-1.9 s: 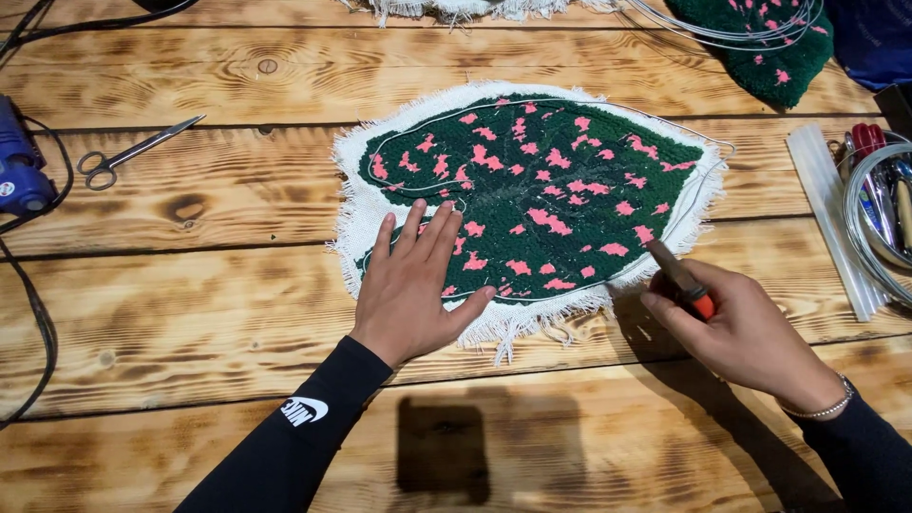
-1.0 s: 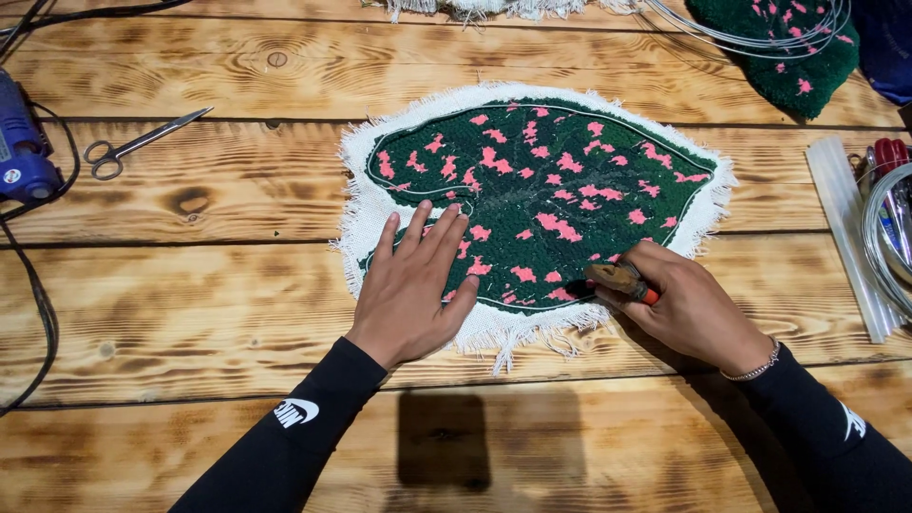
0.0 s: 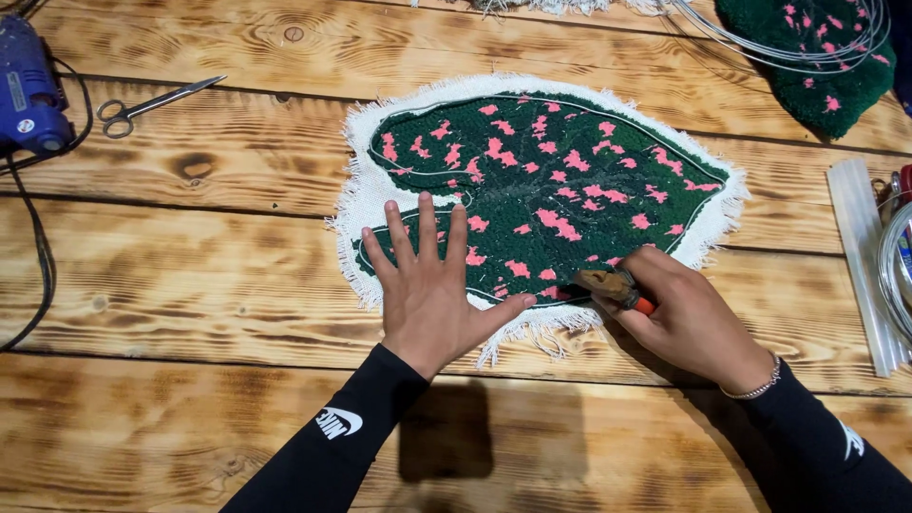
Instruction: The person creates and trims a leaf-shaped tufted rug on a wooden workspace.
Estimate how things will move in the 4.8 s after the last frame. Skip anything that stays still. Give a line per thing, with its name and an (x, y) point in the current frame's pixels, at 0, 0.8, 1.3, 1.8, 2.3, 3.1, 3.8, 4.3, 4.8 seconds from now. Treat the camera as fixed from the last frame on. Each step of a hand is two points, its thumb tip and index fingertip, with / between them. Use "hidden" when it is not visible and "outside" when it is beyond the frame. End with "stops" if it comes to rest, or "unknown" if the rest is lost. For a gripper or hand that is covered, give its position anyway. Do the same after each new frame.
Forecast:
pliers with red and black handles: (621, 291) (612, 295) (609, 295) (608, 292) (617, 288) (631, 279) (605, 290) stops
left hand: (530, 303)/(451, 207) (524, 307)/(448, 207) (524, 306)/(448, 209) (525, 306)/(449, 208) (527, 309)/(451, 210) (526, 308)/(452, 209) (515, 288)/(452, 206) stops
right hand: (611, 306)/(626, 283) (645, 306)/(620, 267) (642, 301)/(621, 273) (635, 312)/(615, 276) (644, 302)/(618, 263) (660, 282)/(631, 249) (635, 305)/(637, 276) (621, 313)/(626, 276) (622, 312)/(632, 284)

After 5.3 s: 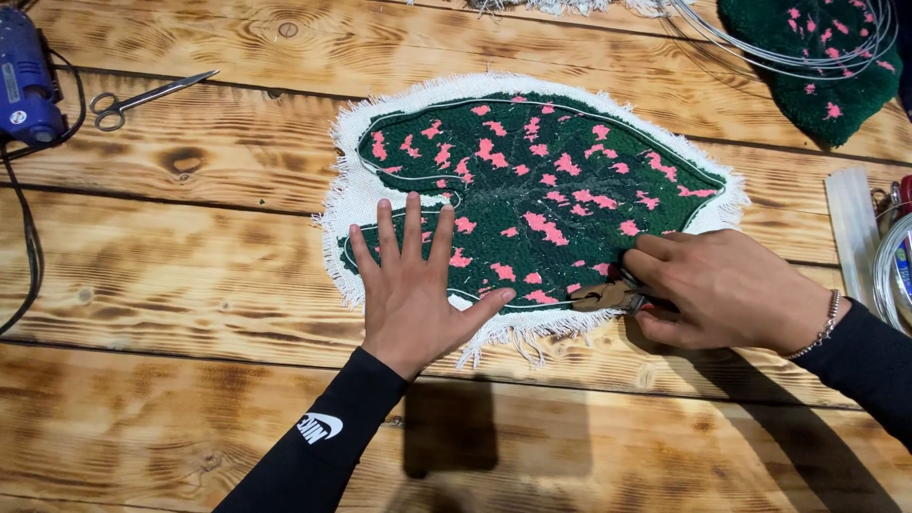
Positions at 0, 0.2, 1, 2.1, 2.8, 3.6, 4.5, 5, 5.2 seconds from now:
pliers with red and black handles: (621, 295) (617, 297) (642, 345) (664, 312) (723, 214) (761, 249) (719, 307) (666, 344) (647, 331)
green and pink leaf rug with white fringe: (524, 202) (524, 202) (524, 202) (524, 202) (521, 217) (513, 229) (508, 224) stops
leaf-shaped silver wire outline: (543, 103) (543, 101) (544, 100) (544, 100) (560, 120) (556, 136) (551, 133) stops
left hand: (508, 299)/(443, 209) (511, 302)/(442, 209) (514, 301)/(442, 210) (510, 302)/(444, 209) (494, 311)/(443, 212) (485, 311)/(433, 205) (537, 317)/(481, 207) (516, 294)/(452, 204) (513, 285)/(447, 204)
right hand: (641, 316)/(649, 276) (635, 318)/(636, 277) (665, 353)/(620, 278) (661, 329)/(643, 270) (701, 236)/(700, 222) (727, 260)/(741, 223) (715, 328)/(696, 271) (682, 368)/(687, 319) (692, 358)/(663, 298)

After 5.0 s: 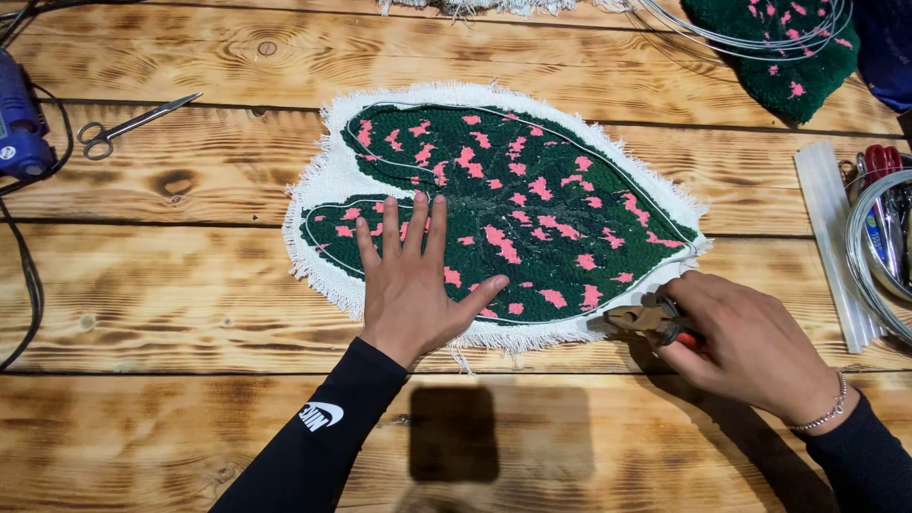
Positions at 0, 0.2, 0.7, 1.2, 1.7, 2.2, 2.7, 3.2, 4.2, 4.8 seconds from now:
pliers with red and black handles: (654, 322) (633, 311) (585, 326) (572, 319) (572, 324) (568, 311) (584, 315) (583, 308) (559, 313) (604, 310)
left hand: (503, 284)/(435, 200) (499, 275)/(430, 199) (512, 288)/(427, 199) (515, 291)/(427, 199) (505, 274)/(429, 199) (507, 278)/(431, 200) (512, 291)/(430, 201) (511, 293)/(430, 200) (485, 258)/(434, 201) (520, 311)/(431, 201)
right hand: (670, 345)/(674, 296) (677, 334)/(647, 278) (595, 368)/(623, 313) (600, 342)/(600, 302) (597, 334)/(597, 306) (596, 327)/(583, 289) (609, 332)/(608, 298) (609, 321)/(609, 288) (582, 331)/(572, 292) (626, 331)/(620, 290)

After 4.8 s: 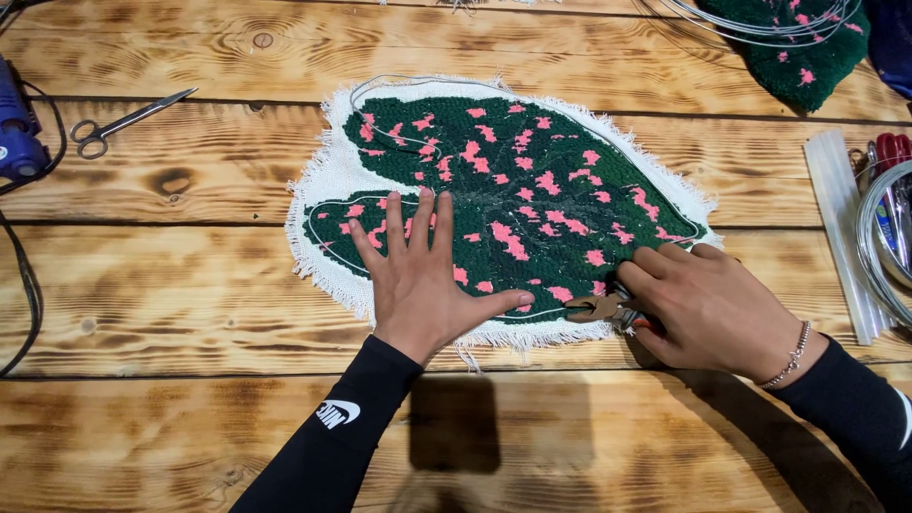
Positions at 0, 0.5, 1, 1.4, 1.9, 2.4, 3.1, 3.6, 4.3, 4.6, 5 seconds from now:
pliers with red and black handles: (614, 306) (600, 304) (600, 303) (602, 301) (656, 292) (667, 292) (662, 288) (640, 281) (648, 300) (656, 293) (652, 289)
leaf-shaped silver wire outline: (527, 97) (528, 98) (525, 93) (526, 94) (529, 99) (535, 100) (537, 100) (535, 100) (563, 98) (556, 98) (548, 100)
left hand: (528, 308)/(436, 197) (530, 318)/(458, 195) (437, 220)/(434, 187) (512, 304)/(442, 198) (527, 319)/(447, 200) stops
right hand: (637, 328)/(631, 286) (623, 323)/(608, 273) (621, 315)/(608, 278) (622, 313)/(608, 279) (684, 311)/(682, 267) (695, 310)/(688, 259) (687, 303)/(674, 255) (670, 300)/(645, 245) (670, 320)/(663, 282) (682, 302)/(657, 255) (678, 297)/(654, 258)

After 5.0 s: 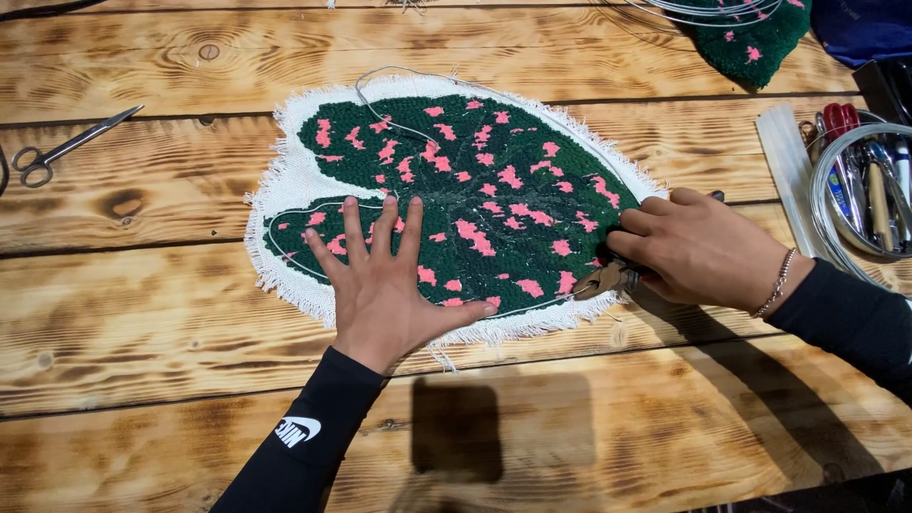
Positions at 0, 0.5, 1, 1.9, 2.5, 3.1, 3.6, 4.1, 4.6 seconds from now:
pliers with red and black handles: (614, 275) (602, 268) (611, 265) (603, 276) (652, 251) (648, 258) (643, 247) (633, 242) (643, 246)
right hand: (640, 281)/(614, 244) (635, 258)/(594, 235) (643, 270)/(600, 231) (628, 279)/(604, 241) (690, 248)/(666, 208) (681, 263)/(652, 225) (678, 224)/(638, 207) (659, 219)/(613, 205) (670, 252)/(632, 211)

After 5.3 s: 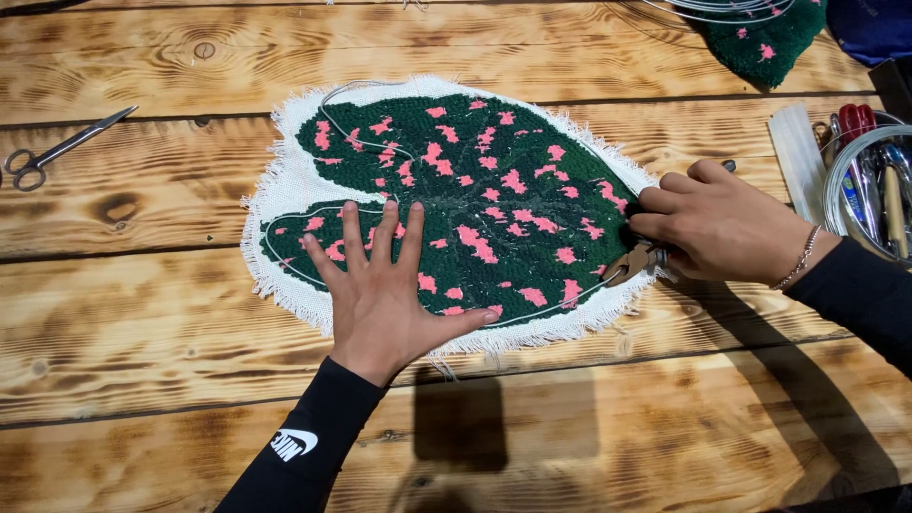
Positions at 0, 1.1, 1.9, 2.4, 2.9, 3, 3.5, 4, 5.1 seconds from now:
pliers with red and black handles: (641, 256) (633, 247) (640, 257) (599, 279) (598, 277) (605, 271) (567, 301) (593, 289) (593, 289)
left hand: (493, 324)/(409, 207) (494, 324)/(411, 209) (492, 326)/(411, 210) (492, 324)/(409, 209) (492, 324)/(408, 213) (488, 318)/(411, 208) (484, 310)/(411, 208) (491, 330)/(412, 209) (545, 319)/(439, 195)
right hand: (663, 264)/(626, 224) (658, 247)/(621, 211) (669, 261)/(637, 219) (623, 284)/(593, 252) (624, 280)/(587, 248) (636, 274)/(596, 229) (593, 303)/(559, 265) (621, 294)/(589, 251) (620, 294)/(592, 253)

